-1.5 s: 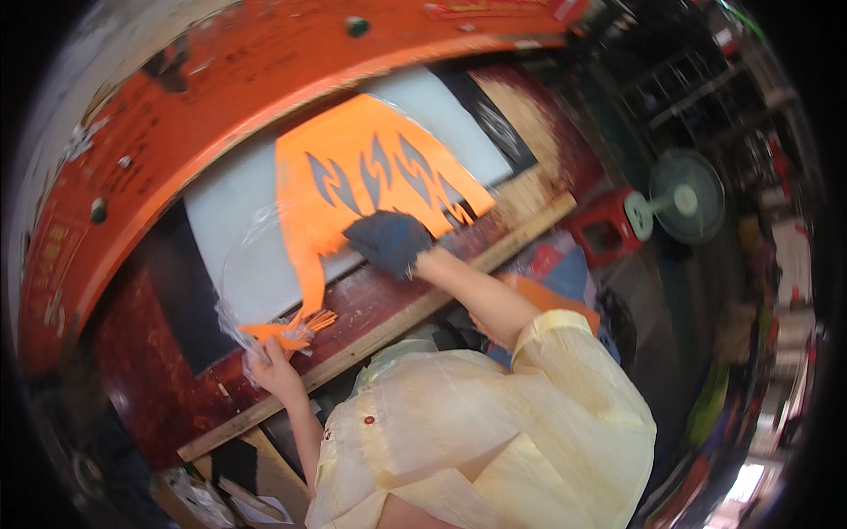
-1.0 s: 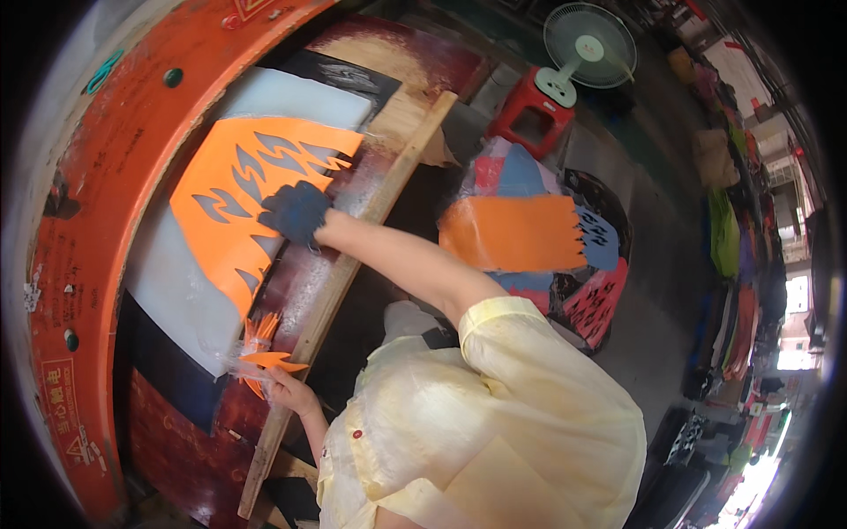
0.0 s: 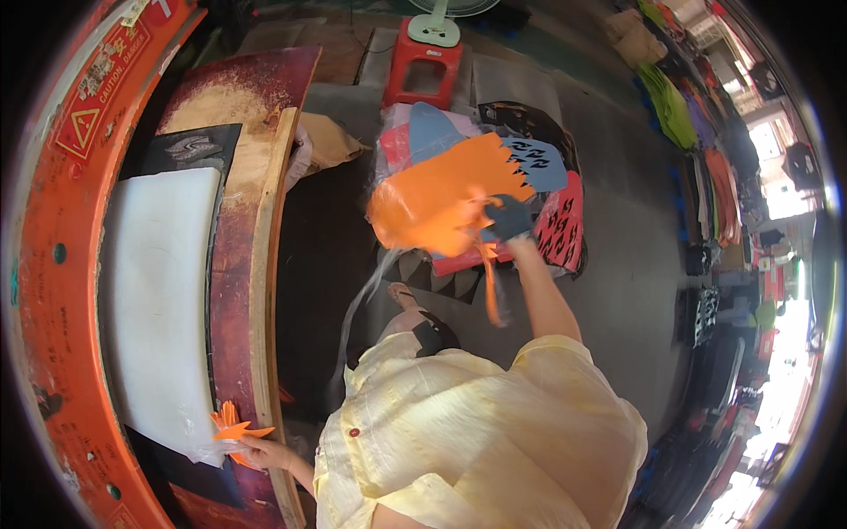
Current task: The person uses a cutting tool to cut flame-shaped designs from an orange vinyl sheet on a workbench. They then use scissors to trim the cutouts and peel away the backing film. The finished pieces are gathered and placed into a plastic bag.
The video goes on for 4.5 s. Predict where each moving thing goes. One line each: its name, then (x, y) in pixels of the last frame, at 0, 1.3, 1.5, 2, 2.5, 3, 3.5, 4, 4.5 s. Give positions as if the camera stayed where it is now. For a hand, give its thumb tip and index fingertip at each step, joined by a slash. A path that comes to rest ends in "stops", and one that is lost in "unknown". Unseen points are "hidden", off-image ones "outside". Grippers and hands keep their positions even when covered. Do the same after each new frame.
orange vinyl sheet with flame cutouts: (450, 222) (552, 221) stops
bundle of orange flame-shaped pieces: (236, 434) (234, 435) (234, 435) (234, 435) (234, 435) (234, 435) (208, 429) (234, 500) (449, 520)
strip of clear plastic film: (360, 307) (211, 338) (218, 343) (276, 431) hidden hidden hidden hidden hidden
left hand: (241, 437)/(224, 427) (235, 333)/(240, 334) (248, 352)/(251, 358) (308, 447)/(305, 438) (304, 472)/(302, 468) (295, 485)/(291, 483) (224, 479)/(205, 483) outside outside
right hand: (489, 219)/(487, 209) (298, 150)/(296, 156) (322, 259)/(321, 263) (259, 416)/(236, 409) (247, 412)/(227, 411) (242, 420)/(221, 410) (243, 423)/(219, 413) (274, 426)/(247, 410) (284, 428)/(260, 416)

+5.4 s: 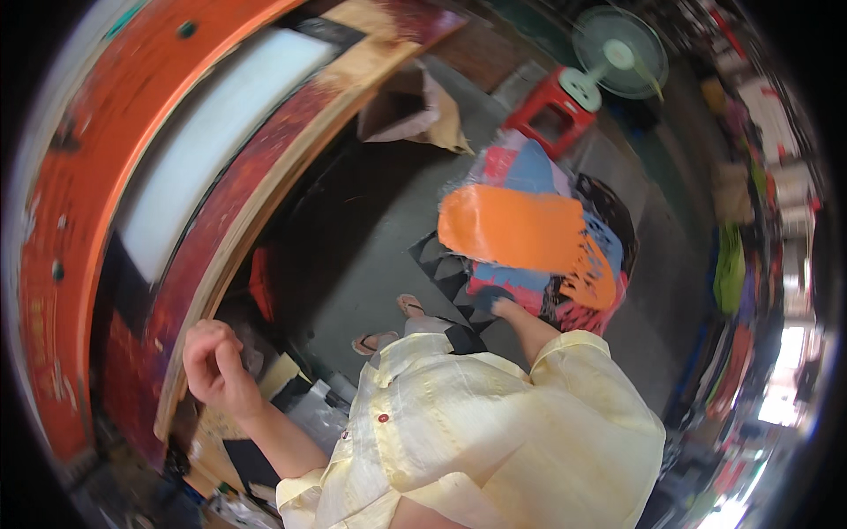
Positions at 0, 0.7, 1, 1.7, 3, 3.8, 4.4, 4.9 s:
left hand: (222, 339)/(218, 334) (703, 402)/(698, 402) (719, 393)/(717, 410) (741, 438)/(742, 425) (692, 528)/(701, 523) (540, 298)/(540, 288) (470, 302)/(475, 302) (603, 343)/(599, 343)
right hand: (489, 309)/(490, 306) (495, 423)/(492, 423) (515, 422)/(512, 421) (544, 411)/(542, 407) (528, 393)/(528, 393) (538, 406)/(534, 410) (534, 437)/(530, 438) (563, 456)/(559, 456)

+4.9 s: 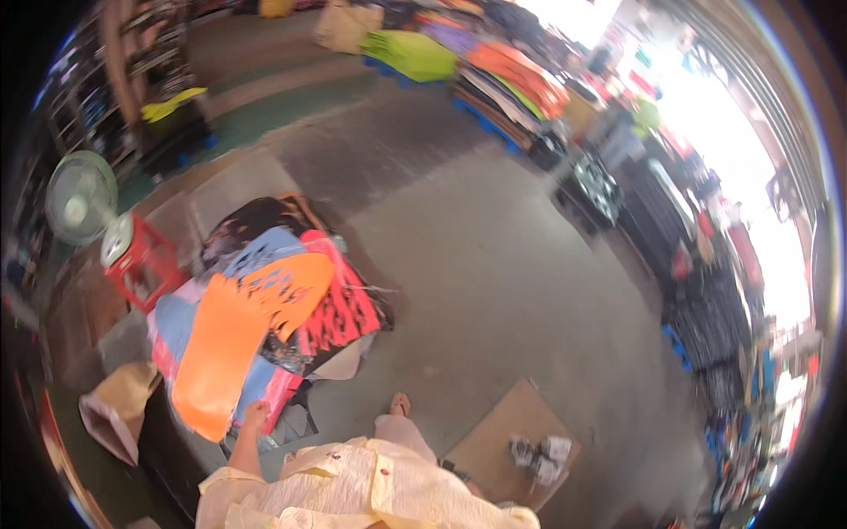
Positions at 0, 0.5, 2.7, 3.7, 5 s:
yellow vinyl sheet with clear film: (172, 103) (172, 103) (172, 103) (172, 103) (177, 59)
left hand: (269, 404)/(270, 406) (354, 313)/(355, 315) outside (208, 58)/(209, 60) (285, 36)/(285, 39)
right hand: (445, 462)/(445, 463) (512, 295)/(507, 295) (280, 44)/(280, 45) (176, 78)/(176, 80) (188, 32)/(190, 33)

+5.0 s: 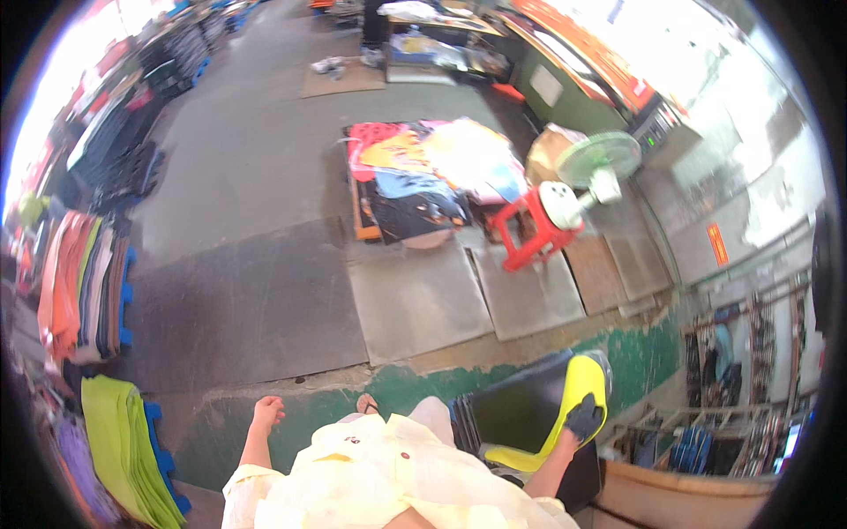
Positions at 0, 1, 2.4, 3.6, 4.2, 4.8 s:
yellow vinyl sheet with clear film: (572, 407) (260, 93) (343, 10) (453, 13) (488, 24) (519, 25)
left hand: (279, 401)/(280, 399) (201, 120)/(193, 123) outside (420, 13)/(424, 16) (466, 8)/(469, 13) outside
right hand: (590, 397)/(579, 406) (289, 26)/(289, 23) outside outside outside (494, 16)/(493, 14)

